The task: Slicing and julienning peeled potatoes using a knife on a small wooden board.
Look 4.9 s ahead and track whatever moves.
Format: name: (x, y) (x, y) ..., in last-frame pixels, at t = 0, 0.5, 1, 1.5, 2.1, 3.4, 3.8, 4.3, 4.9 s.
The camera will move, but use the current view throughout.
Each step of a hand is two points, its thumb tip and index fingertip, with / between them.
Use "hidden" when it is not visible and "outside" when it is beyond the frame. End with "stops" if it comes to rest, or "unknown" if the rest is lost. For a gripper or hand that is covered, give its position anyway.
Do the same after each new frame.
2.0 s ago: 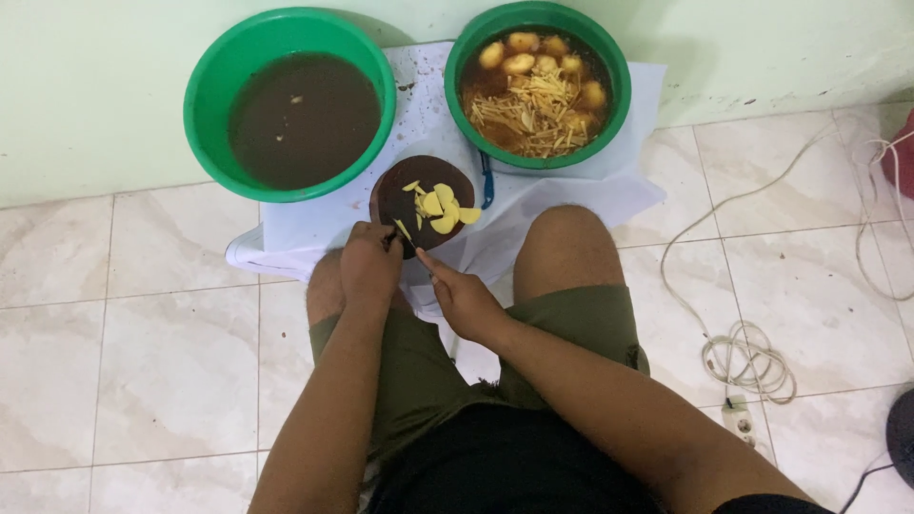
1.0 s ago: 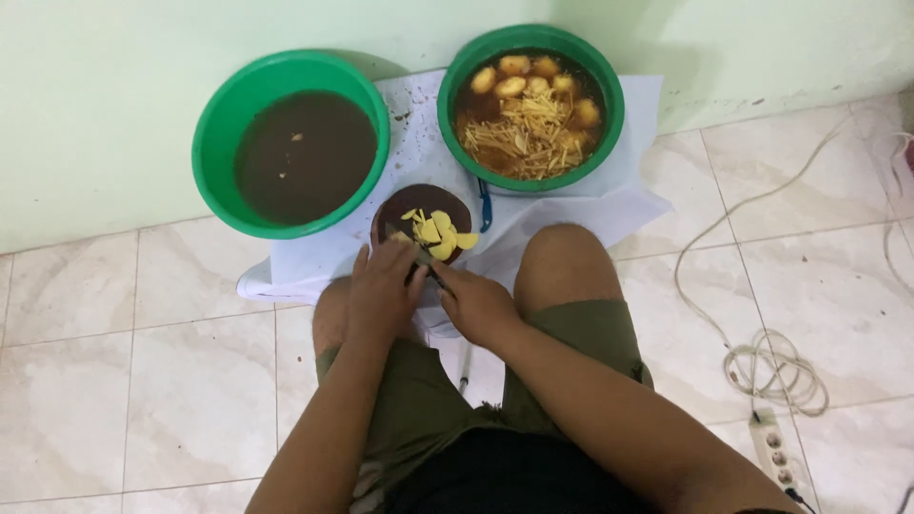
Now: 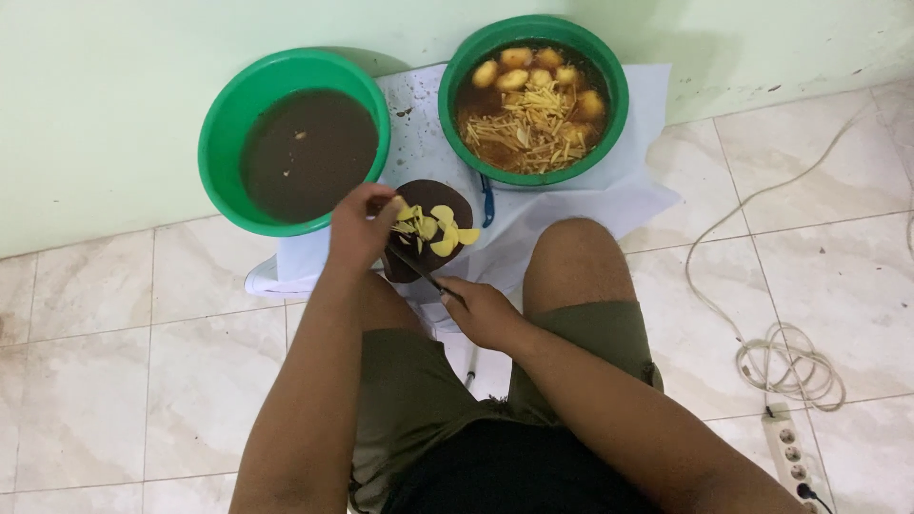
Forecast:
kitchen knife: (423, 273) (426, 253) (417, 267) (415, 267) (411, 263) (408, 263) (409, 262) (405, 258) (401, 259)
yellow potato slice: (404, 213) (401, 251) stops
pile of potato strips: (418, 228) (409, 219) stops
left hand: (396, 205)/(395, 197) (391, 257)/(380, 240) (401, 260)/(393, 248) (402, 258)/(394, 248) (399, 259)/(392, 246) (399, 260)/(388, 249) stops
right hand: (448, 293)/(437, 278) (453, 283)/(440, 261) (446, 303)/(429, 274) (447, 305)/(428, 276) (442, 298)/(423, 270) (437, 296)/(418, 268) stops

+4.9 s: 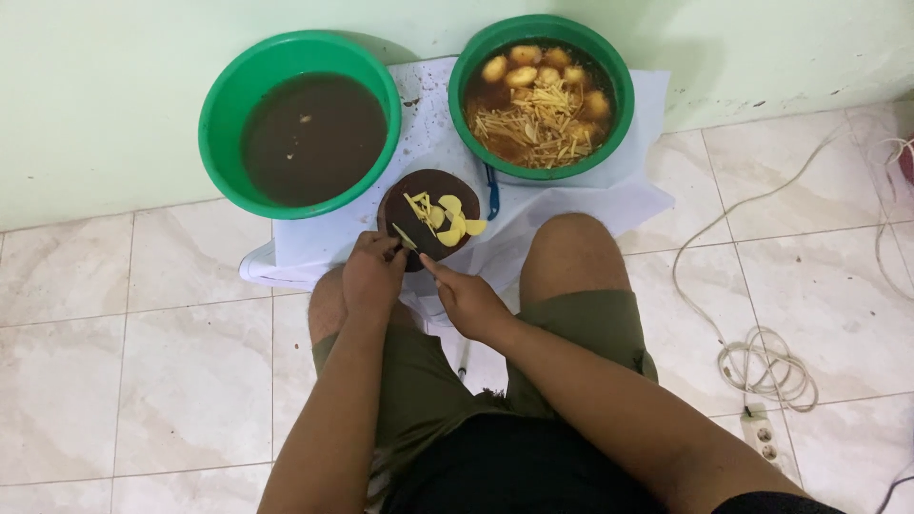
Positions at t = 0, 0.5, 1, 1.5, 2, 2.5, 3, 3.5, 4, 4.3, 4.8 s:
kitchen knife: (414, 250) (417, 254) (416, 248) (416, 250) (415, 250) (416, 246) (419, 242) (437, 251) (447, 275) (440, 283) (434, 248)
yellow potato slice: hidden hidden hidden hidden hidden hidden (448, 240) (448, 240) (446, 240) (433, 231) (395, 252)
left hand: (402, 251)/(394, 243) (401, 250)/(394, 244) (402, 250)/(393, 244) (402, 250)/(394, 245) (403, 249)/(395, 245) (403, 248)/(394, 242) (403, 246)/(397, 241) (440, 258)/(421, 232) (447, 252)/(437, 237) (440, 239)/(437, 230) (388, 256)/(384, 248)
right hand: (446, 284)/(426, 257) (445, 287)/(425, 262) (443, 281)/(424, 255) (443, 280)/(423, 255) (443, 281)/(425, 258) (442, 278)/(424, 254) (446, 274)/(428, 249) (453, 277)/(439, 252) (463, 297)/(449, 275) (460, 300)/(444, 282) (460, 274)/(446, 257)

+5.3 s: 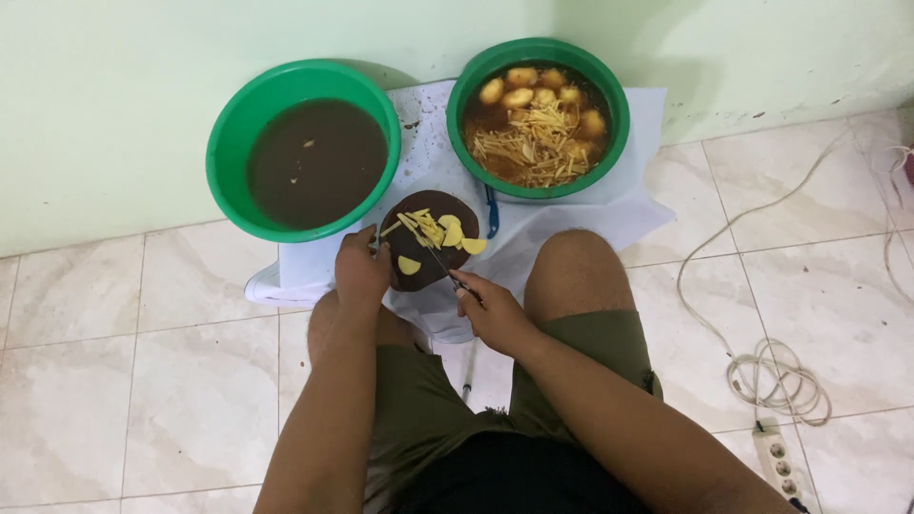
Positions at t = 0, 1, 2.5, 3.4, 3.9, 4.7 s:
kitchen knife: (440, 263) (431, 266) (425, 270) (422, 266) stops
left hand: (382, 245)/(372, 229) (410, 273)/(397, 254) (410, 265)/(400, 254) stops
right hand: (465, 292)/(453, 275) (465, 306)/(444, 275) (457, 311)/(439, 280) (449, 301)/(430, 271) stops

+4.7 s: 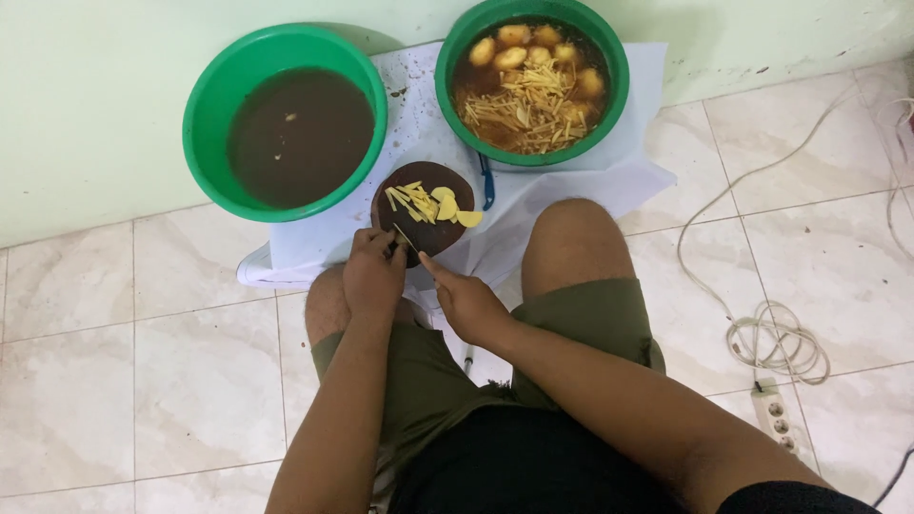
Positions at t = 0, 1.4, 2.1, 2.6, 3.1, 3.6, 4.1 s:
kitchen knife: (413, 247) (409, 243) (405, 241) (406, 243) (407, 248) (415, 232) (441, 254)
left hand: (401, 246)/(391, 235) (400, 246)/(390, 239) (399, 246)/(391, 239) (396, 245)/(390, 240) (394, 245)/(386, 240) (386, 231)/(378, 226) (437, 242)/(419, 224)
right hand: (446, 285)/(425, 255) (441, 281)/(421, 252) (439, 281)/(418, 251) (437, 284)/(418, 252) (438, 283)/(417, 255) (444, 267)/(427, 237) (467, 285)/(455, 264)

